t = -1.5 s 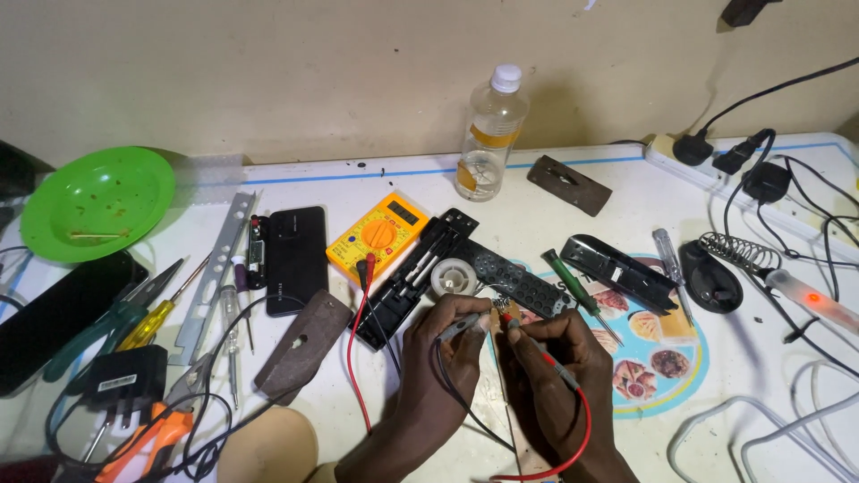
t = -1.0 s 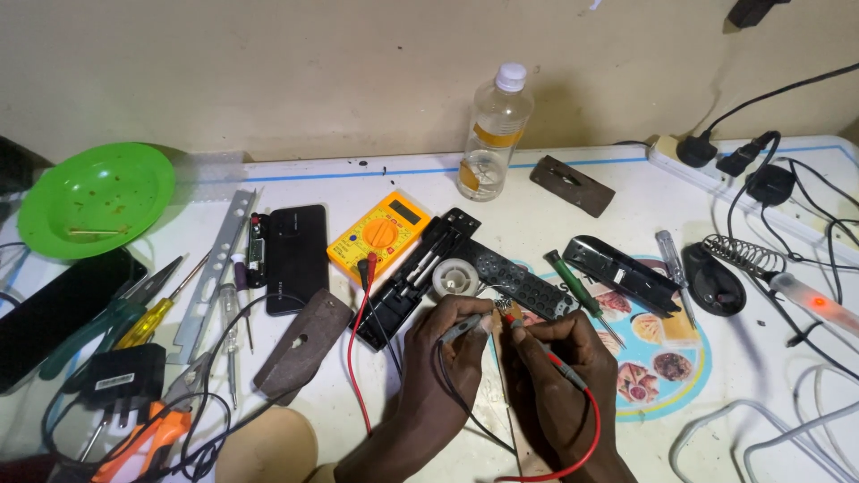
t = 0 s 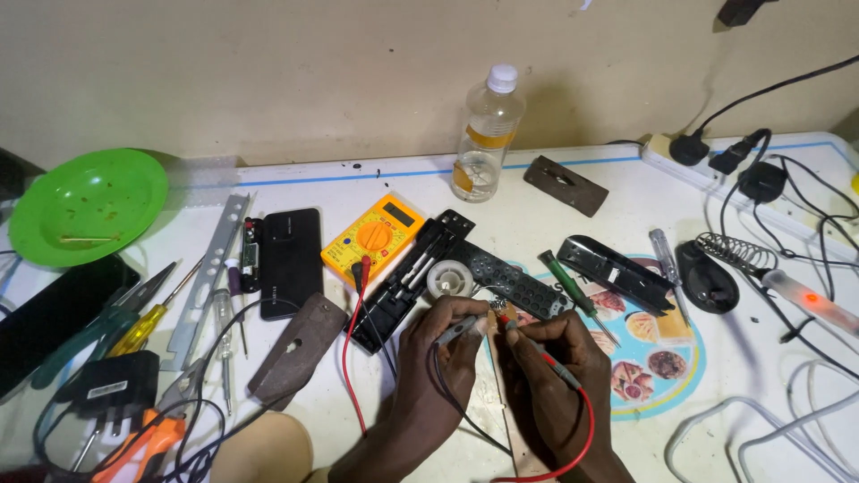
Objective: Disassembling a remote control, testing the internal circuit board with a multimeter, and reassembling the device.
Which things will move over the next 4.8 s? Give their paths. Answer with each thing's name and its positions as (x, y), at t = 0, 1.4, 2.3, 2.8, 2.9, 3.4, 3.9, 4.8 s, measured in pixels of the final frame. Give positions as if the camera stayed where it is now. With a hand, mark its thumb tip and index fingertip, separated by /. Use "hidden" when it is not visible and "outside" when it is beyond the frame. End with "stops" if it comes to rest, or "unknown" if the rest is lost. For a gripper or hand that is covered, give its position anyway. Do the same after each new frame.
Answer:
orange and green circuit board: (505, 330) (511, 332) (498, 287) (471, 259) (472, 261) (472, 263) (493, 264) (694, 178)
black remote back casing: (408, 279) (408, 279) (476, 243) (463, 241) (463, 242) (464, 244) (473, 297) (454, 250)
red multimeter probe: (542, 354) (634, 364) (656, 398) (574, 366) (577, 354) (548, 340) (560, 341) (560, 341)
black multimeter probe: (458, 329) (612, 344) (612, 381) (545, 378) (544, 363) stops
left hand: (479, 322)/(487, 312) (547, 406)/(506, 349) (492, 343)/(484, 257) (460, 298)/(452, 257) (456, 294)/(447, 244) (456, 314)/(436, 286) (474, 297)/(481, 279) (435, 232)/(465, 249)
right hand: (510, 329)/(519, 345) (617, 357)/(612, 372) (594, 387)/(602, 369) (594, 409)/(548, 355) (614, 424)/(557, 342) (559, 341)/(530, 322) (553, 278)/(584, 204) (667, 280)/(681, 265)

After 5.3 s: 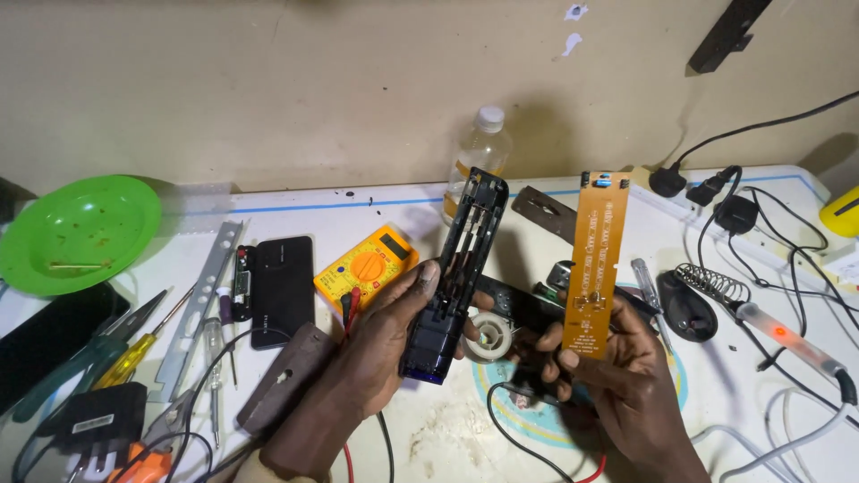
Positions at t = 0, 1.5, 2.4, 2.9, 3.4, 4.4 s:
orange and green circuit board: (593, 268) (672, 287) (555, 330) (624, 302) (629, 349) (546, 354)
black remote back casing: (455, 275) (368, 228) (452, 347) (454, 346) (464, 349) (483, 365)
left hand: (436, 269)/(475, 278) (346, 259)/(339, 217) (390, 260)/(463, 259) (414, 261)/(477, 265) (440, 275)/(486, 272) (465, 286)/(507, 301)
right hand: (559, 361)/(574, 307) (675, 301)/(624, 269) (583, 330)/(532, 348) (620, 352)/(612, 297) (657, 364)/(644, 326) (550, 348)/(534, 292)

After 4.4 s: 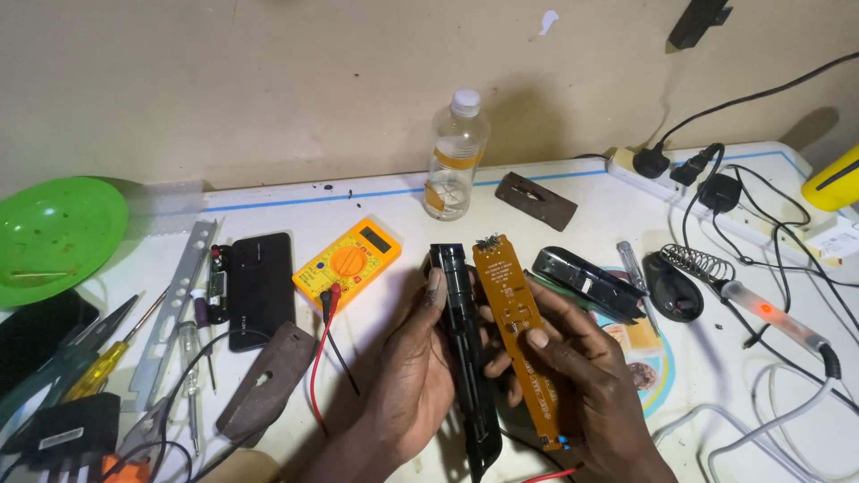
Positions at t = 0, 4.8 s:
black remote back casing: (466, 356) (527, 340)
left hand: (439, 277)/(484, 290) (436, 413)/(401, 337)
right hand: (529, 336)/(513, 279) (538, 355)/(515, 292)

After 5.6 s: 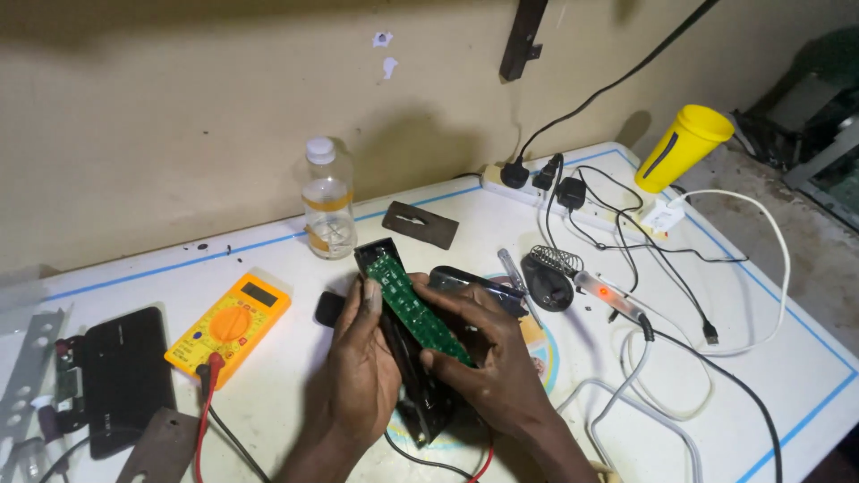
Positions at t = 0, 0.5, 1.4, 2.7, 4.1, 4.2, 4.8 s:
orange and green circuit board: (419, 315) (475, 339) (531, 388) (519, 358) (511, 381) (529, 363) (527, 298)
black remote back casing: (400, 346) (424, 354) (450, 358) (385, 310) (422, 287) (430, 292) (412, 386)
left hand: (373, 290)/(374, 265) (408, 303)/(422, 285) (433, 283)/(448, 256) (365, 259)/(409, 255) (387, 279)/(434, 241) (381, 285)/(440, 247) (460, 345)/(491, 310)
right hand: (423, 351)/(420, 282) (494, 344)/(464, 306) (523, 397)/(514, 357) (513, 385)/(525, 339) (473, 369)/(479, 349) (487, 354)/(491, 335) (488, 315)/(487, 283)

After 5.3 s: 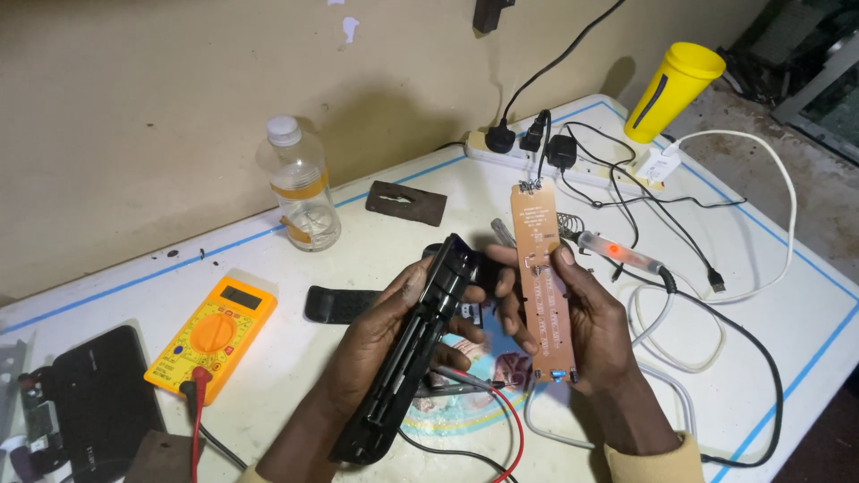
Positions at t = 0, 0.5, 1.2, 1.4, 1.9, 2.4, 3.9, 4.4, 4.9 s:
orange and green circuit board: (544, 284) (508, 291) (458, 292) (455, 298) (444, 300) (406, 307) (346, 288) (350, 283) (355, 282)
black remote back casing: (409, 349) (420, 330) (439, 318) (438, 320) (434, 314) (394, 319) (334, 299) (338, 296) (342, 293)
left hand: (419, 274)/(460, 263) (408, 268)/(440, 259) (425, 293)/(411, 203) (419, 294)/(411, 210) (411, 292)/(406, 216) (372, 274)/(343, 214) (267, 222)/(302, 216) (254, 209)/(281, 213) (242, 206)/(276, 197)
right hand: (564, 253)/(491, 249) (510, 304)/(507, 239) (463, 331)/(470, 278) (459, 334)/(462, 283) (452, 343)/(454, 294) (419, 365)/(433, 303) (408, 375)/(402, 327) (430, 354)/(417, 316) (439, 343)/(417, 311)

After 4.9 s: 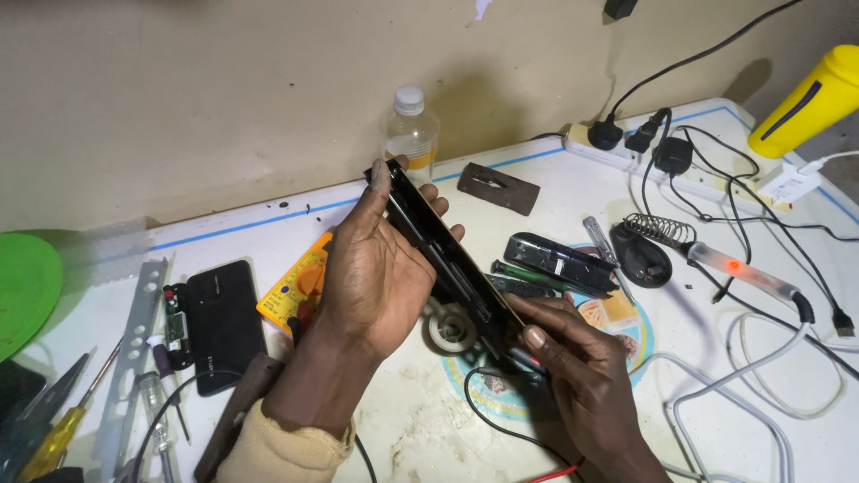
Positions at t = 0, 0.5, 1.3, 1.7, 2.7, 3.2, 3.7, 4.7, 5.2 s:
orange and green circuit board: (460, 258) (464, 257) (461, 250) (463, 248) (472, 275) (500, 302) (506, 292) (519, 320) (527, 321)
black remote back casing: (447, 266) (450, 265) (451, 260) (453, 257) (486, 259) (511, 272) (511, 274) (532, 303) (533, 304)
left hand: (376, 169)/(401, 165) (383, 173)/(410, 165) (382, 167)/(416, 158) (383, 165)/(416, 156) (372, 180)/(446, 204) (461, 250)/(508, 232) (455, 231)/(511, 237) (441, 237)/(514, 276) (447, 238)/(525, 276)
right hand: (532, 332)/(511, 297) (526, 334)/(512, 296) (526, 335)/(510, 297) (526, 337)/(511, 297) (539, 333)/(548, 308) (540, 338)/(533, 317) (545, 332)/(557, 310) (547, 353)/(560, 348) (568, 378)/(568, 349)

